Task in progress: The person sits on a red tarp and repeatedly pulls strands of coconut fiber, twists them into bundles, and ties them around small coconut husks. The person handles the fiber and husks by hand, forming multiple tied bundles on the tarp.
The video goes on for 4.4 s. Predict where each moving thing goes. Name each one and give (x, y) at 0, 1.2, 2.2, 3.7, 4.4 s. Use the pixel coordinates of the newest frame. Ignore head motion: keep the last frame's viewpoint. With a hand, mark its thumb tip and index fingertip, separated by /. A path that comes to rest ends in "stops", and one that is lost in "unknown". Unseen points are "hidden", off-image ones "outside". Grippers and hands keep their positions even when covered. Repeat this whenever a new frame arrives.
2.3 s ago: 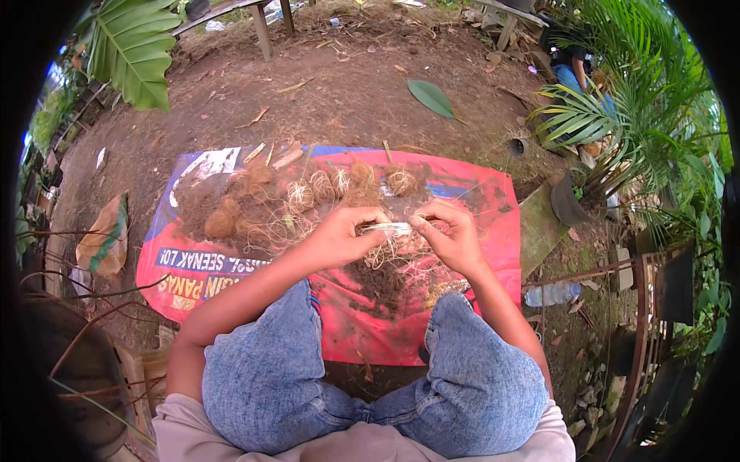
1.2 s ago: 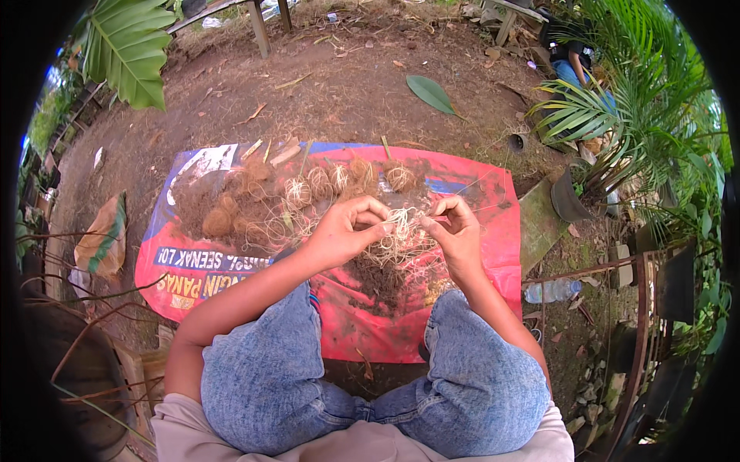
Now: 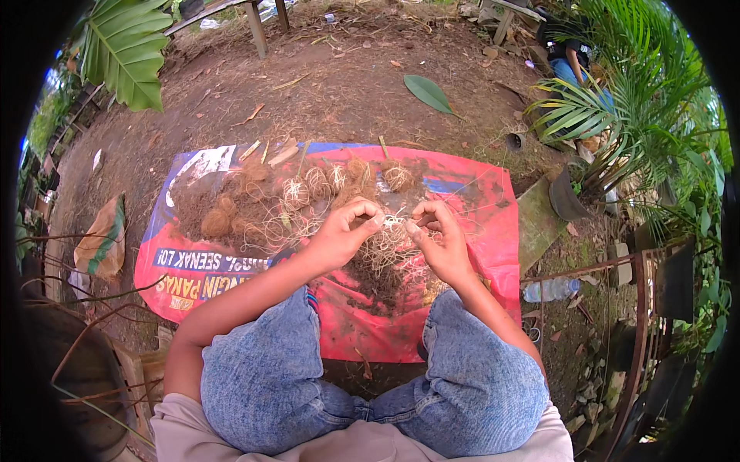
tangled pale fiber string: (392, 234) (400, 220) (398, 217) (369, 219) (403, 222)
left hand: (382, 222)/(382, 224) (327, 181)/(334, 183) (280, 141)/(308, 136) (303, 112)/(355, 145) (395, 240)/(395, 231)
right hand: (414, 224)/(415, 218) (474, 200)/(468, 203) (480, 199)/(478, 203) (385, 262)/(379, 244) (428, 194)/(422, 199)

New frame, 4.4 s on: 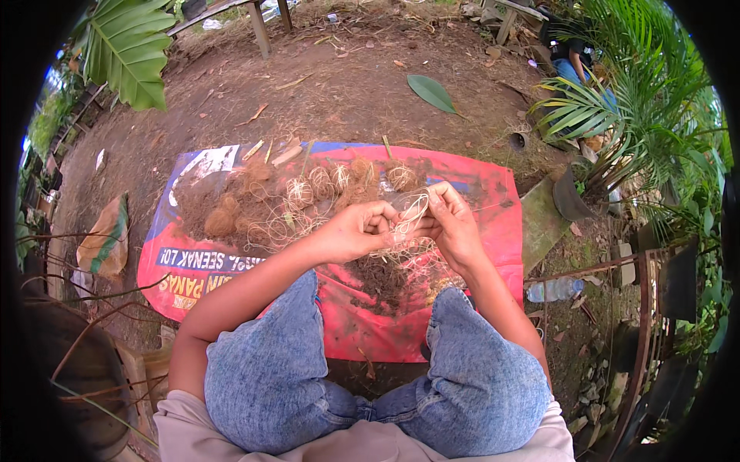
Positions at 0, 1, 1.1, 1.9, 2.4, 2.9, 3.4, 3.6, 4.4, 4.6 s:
tangled pale fiber string: (407, 222) (376, 222) (376, 224) (392, 212) (378, 225) (323, 208) (337, 208) (360, 203) (356, 217) (361, 208)
left hand: (399, 239)/(399, 230) (375, 191)/(381, 163) (368, 187)/(373, 155) (190, 120)/(185, 107) (205, 121)/(213, 105) (305, 150)/(312, 100) (231, 112)/(228, 60) (194, 100)/(183, 84) (397, 265)/(400, 239) (278, 137)/(275, 156)
right hand: (432, 193)/(426, 198) (387, 244)/(386, 232) (392, 238)/(391, 238) (560, 220)/(554, 220) (536, 200)/(537, 202) (400, 252)/(401, 202) (392, 246)/(399, 252) (494, 216)/(495, 234) (397, 245)/(409, 259) (453, 216)/(460, 233)

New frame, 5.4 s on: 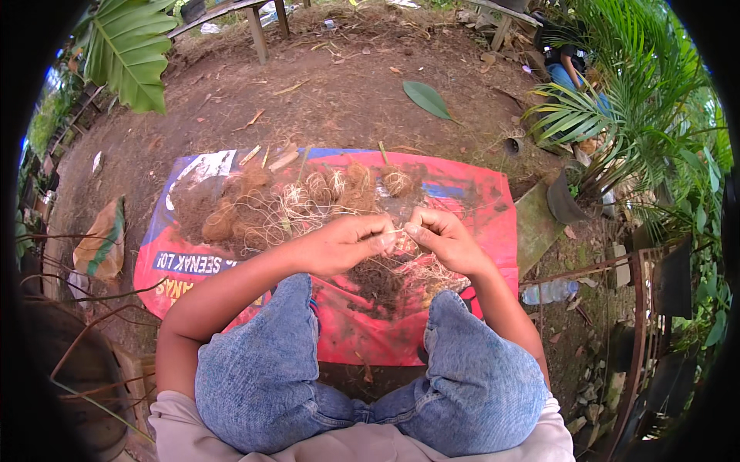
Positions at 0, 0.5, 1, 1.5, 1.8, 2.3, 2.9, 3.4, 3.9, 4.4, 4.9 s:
tangled pale fiber string: (387, 234) (362, 214) (375, 228) (367, 220) (386, 240) (375, 223) (371, 222) (387, 233) (399, 235) (406, 251) (408, 246)
left hand: (390, 239)/(393, 236) (223, 121)/(212, 115) (347, 184)/(336, 201) (190, 127)/(196, 138) (361, 223)/(357, 179) (275, 135)/(275, 146) (311, 155)/(316, 163) (362, 200)/(359, 214) (374, 215)/(371, 183) (396, 242)/(401, 232) (398, 245)/(401, 232)
right hand: (410, 227)/(418, 241) (485, 218)/(488, 231) (423, 235)/(431, 246) (486, 221)/(488, 234) (431, 237)/(436, 248) (467, 227)/(468, 238) (428, 227)/(428, 236) (416, 234)/(415, 242) (425, 234)/(408, 240) (418, 245)/(396, 241) (420, 230)/(414, 240)

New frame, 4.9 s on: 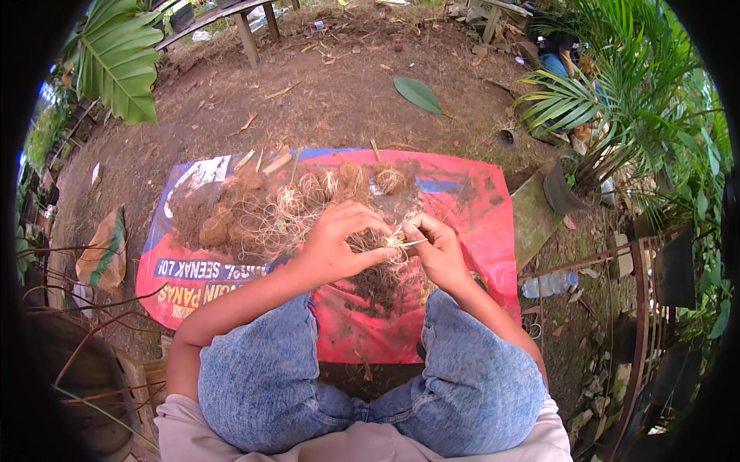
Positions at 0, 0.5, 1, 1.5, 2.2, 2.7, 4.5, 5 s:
tangled pale fiber string: (395, 244) (389, 232) (386, 239) (394, 244) (379, 252) (391, 229) (396, 247) (398, 233)
left hand: (385, 243)/(386, 230) (377, 228)/(376, 227) (379, 232)/(389, 235) (374, 239)/(377, 252) (381, 238)/(389, 247) (328, 192)/(334, 209) (385, 228)/(366, 242) (348, 201)/(339, 215)
right hand: (407, 227)/(402, 237) (418, 238)/(424, 222) (399, 240)/(401, 243) (422, 220)/(415, 228) (389, 253)/(383, 232) (463, 205)/(458, 210) (415, 233)/(415, 238) (493, 219)/(490, 229)

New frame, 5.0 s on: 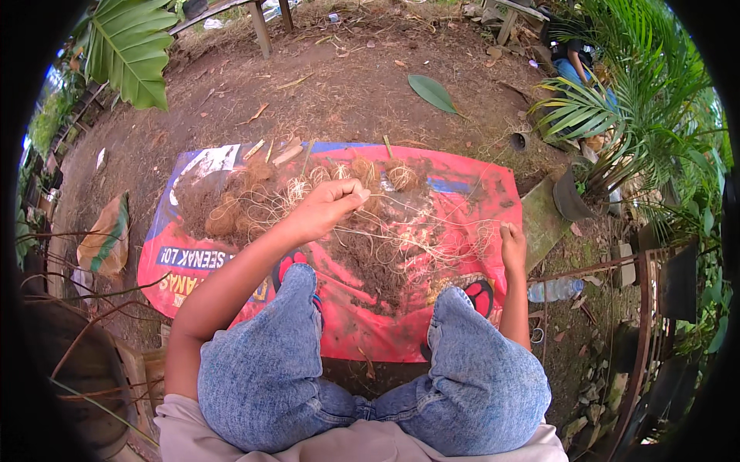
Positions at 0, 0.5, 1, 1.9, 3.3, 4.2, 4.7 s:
tangled pale fiber string: (410, 231) (399, 245) (398, 239) (401, 242) (386, 239) (384, 244) (366, 239)
left hand: (364, 197)/(354, 211) (383, 202)/(371, 214) (395, 232)/(387, 238) (391, 220)/(382, 229) (371, 217)/(354, 227) (393, 221)/(380, 232) (275, 110)/(281, 128)
right hand: (503, 222)/(500, 232) (393, 327)/(397, 334) (392, 271)/(383, 244) (384, 267)/(382, 264) (403, 283)/(400, 244) (385, 267)/(377, 245) (397, 292)/(383, 254)

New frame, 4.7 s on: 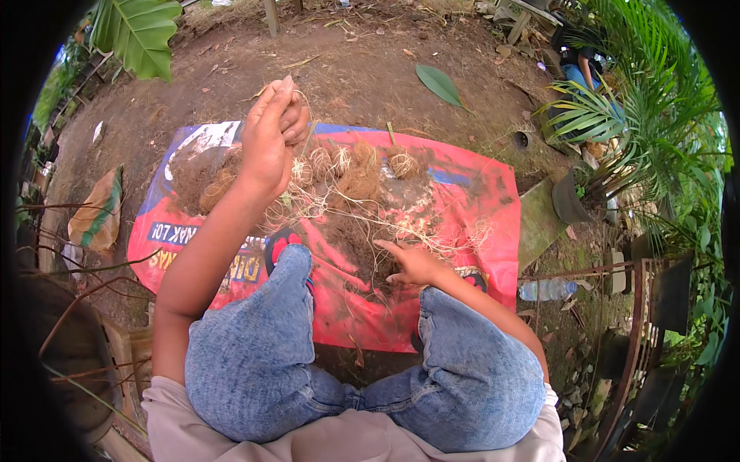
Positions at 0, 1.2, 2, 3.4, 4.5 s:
tangled pale fiber string: (370, 222) (373, 225) (398, 233) (396, 224) (397, 224)
left hand: (287, 83)/(291, 101) (380, 191)/(373, 204) (372, 190)/(361, 201) (347, 167)/(342, 181) (364, 187)/(358, 200)
right hand: (391, 280)/(379, 240) (379, 249)/(382, 208) (442, 206)/(440, 223) (535, 200)/(533, 202) (496, 189)/(488, 211)

